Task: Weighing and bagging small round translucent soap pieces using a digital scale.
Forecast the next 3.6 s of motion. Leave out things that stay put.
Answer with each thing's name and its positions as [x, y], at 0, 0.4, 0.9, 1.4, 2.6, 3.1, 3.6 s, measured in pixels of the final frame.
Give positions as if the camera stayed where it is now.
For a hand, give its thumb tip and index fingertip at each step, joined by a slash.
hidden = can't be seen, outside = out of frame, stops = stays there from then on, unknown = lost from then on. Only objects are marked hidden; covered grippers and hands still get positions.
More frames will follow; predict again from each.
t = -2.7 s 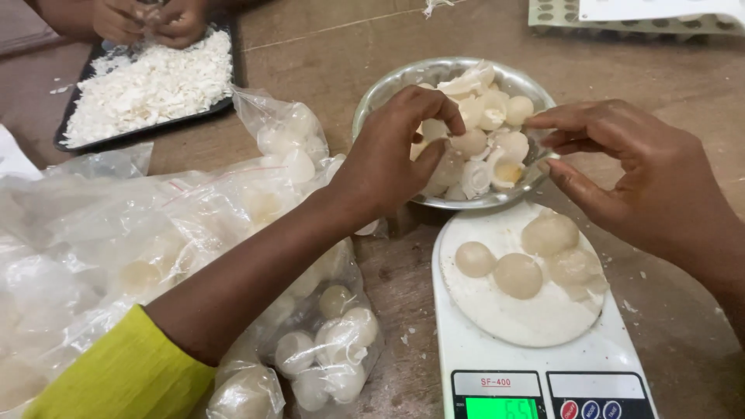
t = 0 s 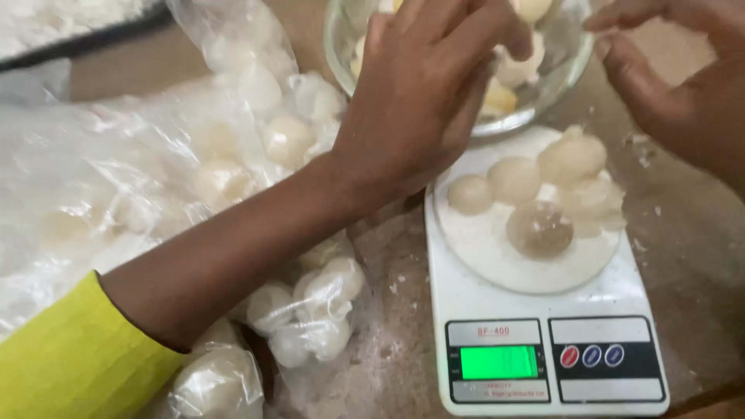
left hand: [481, 60]/[513, 46] [426, 68]/[432, 19] [413, 25]/[412, 6] [382, 18]/outside [429, 98]/[424, 86] [435, 114]/[434, 105] [457, 106]/[455, 100]
right hand: [611, 53]/[616, 47] [636, 38]/[639, 14] [643, 46]/[638, 18] [633, 42]/[630, 26] unknown

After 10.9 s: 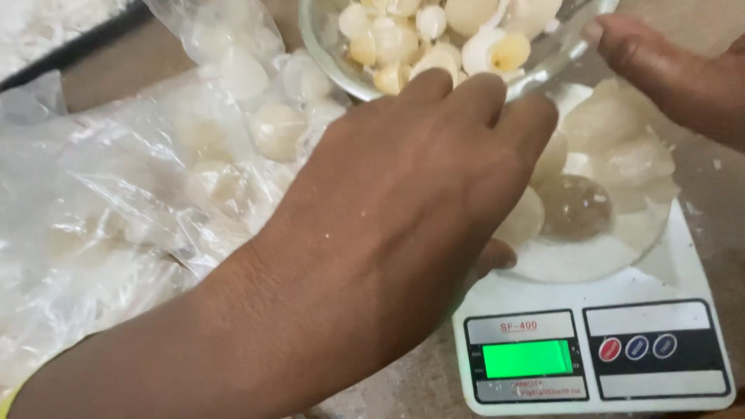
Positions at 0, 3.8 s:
brownish round soap piece: [574, 208] [475, 55]
round translucent soap cup: [520, 216] [365, 142]
left hand: [490, 243]/[515, 127] [490, 91]/[439, 56]
right hand: [608, 52]/[593, 53] [639, 76]/[624, 62]

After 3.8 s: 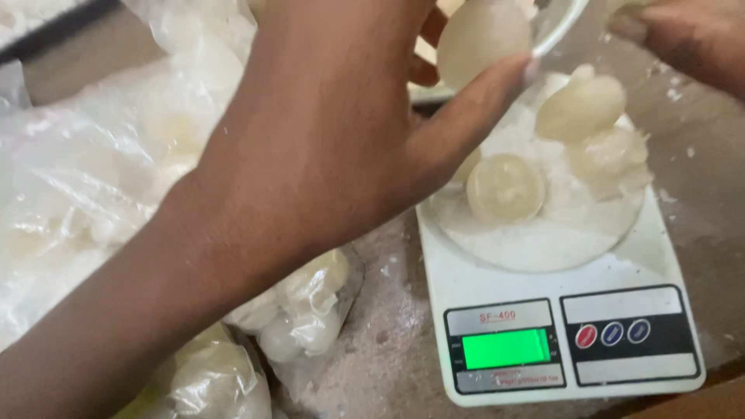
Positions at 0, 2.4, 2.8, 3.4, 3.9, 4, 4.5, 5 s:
left hand: [501, 80]/[449, 43] [741, 408]/[717, 388] outside outside outside outside outside outside

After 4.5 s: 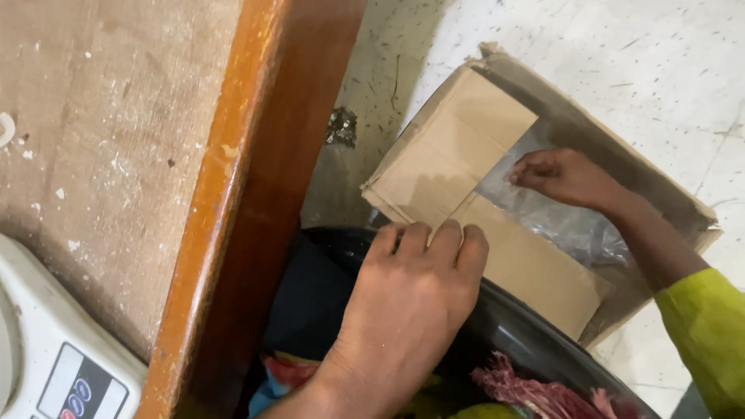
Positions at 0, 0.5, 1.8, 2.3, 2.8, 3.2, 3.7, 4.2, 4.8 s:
clear zip bag: hidden [551, 194] [565, 203] [599, 158] outside hidden outside outside outside
left hand: [450, 274]/[455, 243] [473, 275]/[483, 199] [529, 273]/[522, 257] [557, 378]/[524, 340] unknown
right hand: [515, 183]/[511, 180] [544, 144]/[525, 152] [611, 159]/[604, 127] [628, 100]/outside [138, 382]/outside outside outside outside outside

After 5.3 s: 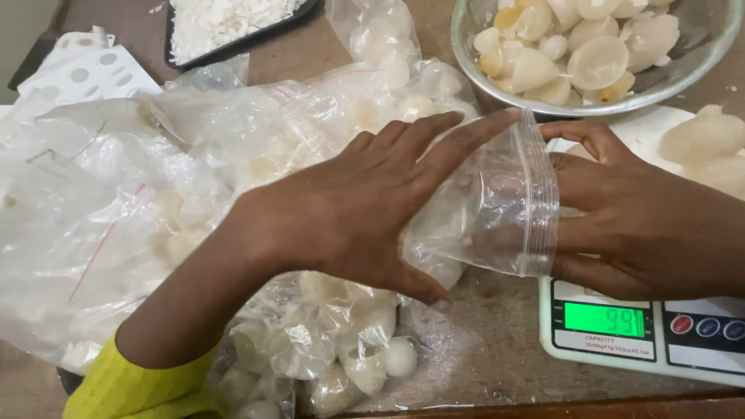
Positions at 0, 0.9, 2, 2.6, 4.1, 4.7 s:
clear zip bag: [489, 198] [480, 213] [488, 179] [494, 181] [506, 181] [508, 174]
round translucent soap cup: [569, 208] [569, 208] [569, 208] [594, 177] hidden hidden
knobbed translucent soap piece: [702, 137] [702, 137] [702, 137] hidden [715, 82] [602, 115]
left hand: [434, 305]/[505, 119] [504, 303]/[512, 111] [503, 252]/[497, 71] [513, 257]/[503, 72] [524, 245]/[513, 77] [535, 255]/[507, 78]
right hand: [531, 272]/[481, 251] [522, 283]/[481, 254] [600, 221]/[593, 124] [617, 193]/[632, 144] [685, 113]/[714, 44] [597, 166]/[651, 90]

